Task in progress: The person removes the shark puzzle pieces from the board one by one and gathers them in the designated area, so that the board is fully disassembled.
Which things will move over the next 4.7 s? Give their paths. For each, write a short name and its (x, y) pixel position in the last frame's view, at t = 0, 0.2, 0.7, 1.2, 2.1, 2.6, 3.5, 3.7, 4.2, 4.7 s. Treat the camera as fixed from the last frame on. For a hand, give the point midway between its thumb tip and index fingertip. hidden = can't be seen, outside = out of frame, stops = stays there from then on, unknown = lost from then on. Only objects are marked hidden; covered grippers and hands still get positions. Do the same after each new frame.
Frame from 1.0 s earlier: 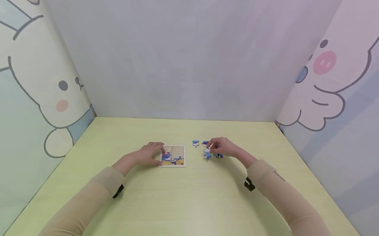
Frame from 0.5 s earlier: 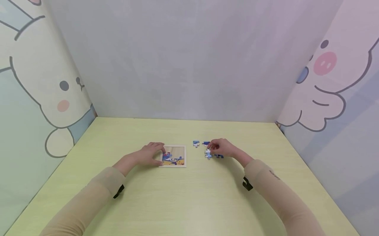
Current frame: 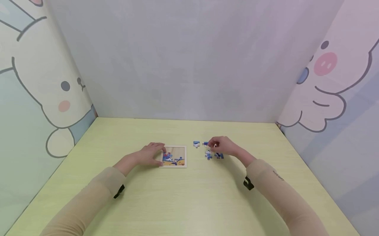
purple and blue puzzle piece: (167, 156) (167, 156) (167, 156) (167, 156) (167, 156) (167, 156) (167, 156) (167, 155) (172, 153) (181, 152)
right hand: (210, 149) (207, 149) (195, 149) (179, 151) (169, 159) (169, 159) (169, 155) (169, 154) (175, 153) (183, 152)

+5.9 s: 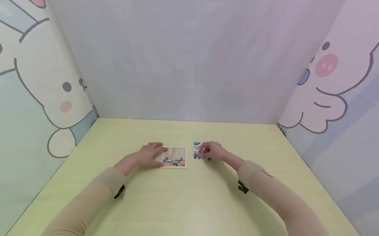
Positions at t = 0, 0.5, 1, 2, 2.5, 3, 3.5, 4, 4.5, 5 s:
right hand: (201, 156) (200, 156) (195, 152) (182, 160) (181, 163) (181, 163) (181, 163) (181, 164) (181, 163) (182, 160)

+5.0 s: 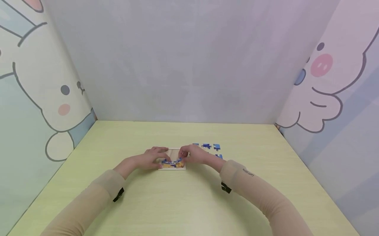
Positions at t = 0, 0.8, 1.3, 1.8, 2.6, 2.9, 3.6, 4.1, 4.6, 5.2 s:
orange and blue corner puzzle piece: (180, 163) (199, 158) (216, 159) (224, 166) (222, 168) stops
right hand: (180, 161) (199, 156) (217, 158) (225, 164) (223, 167) (222, 167) (213, 156) (197, 152) (183, 155) (175, 162)

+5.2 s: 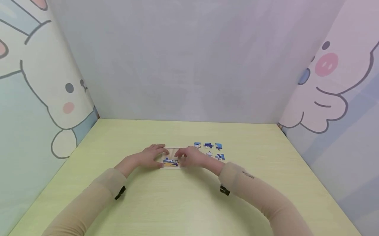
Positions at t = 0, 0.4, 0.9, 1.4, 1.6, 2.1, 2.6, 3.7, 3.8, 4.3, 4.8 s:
navy, white and yellow puzzle piece: (174, 163) (174, 163) (174, 163) (174, 163) (174, 162) (178, 159) (189, 158) (210, 168) stops
right hand: (176, 162) (175, 163) (174, 163) (173, 164) (173, 163) (178, 160) (189, 159) (210, 169) (211, 170) (211, 171) (208, 167)

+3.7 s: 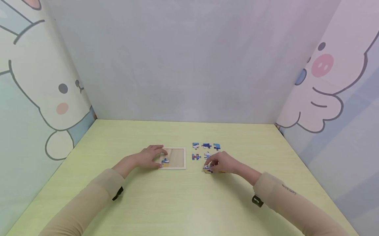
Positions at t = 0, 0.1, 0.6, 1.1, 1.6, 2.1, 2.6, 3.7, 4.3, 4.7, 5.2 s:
blue and yellow corner puzzle piece: (165, 163) (165, 163) (165, 163) (165, 163) (165, 163) (165, 163) (165, 163) (165, 163) (165, 164) (166, 163) (174, 158)
right hand: (208, 170) (209, 170) (209, 171) (206, 167) (196, 159) (180, 160) (169, 164) (167, 164) (165, 161) (166, 160) (175, 156)

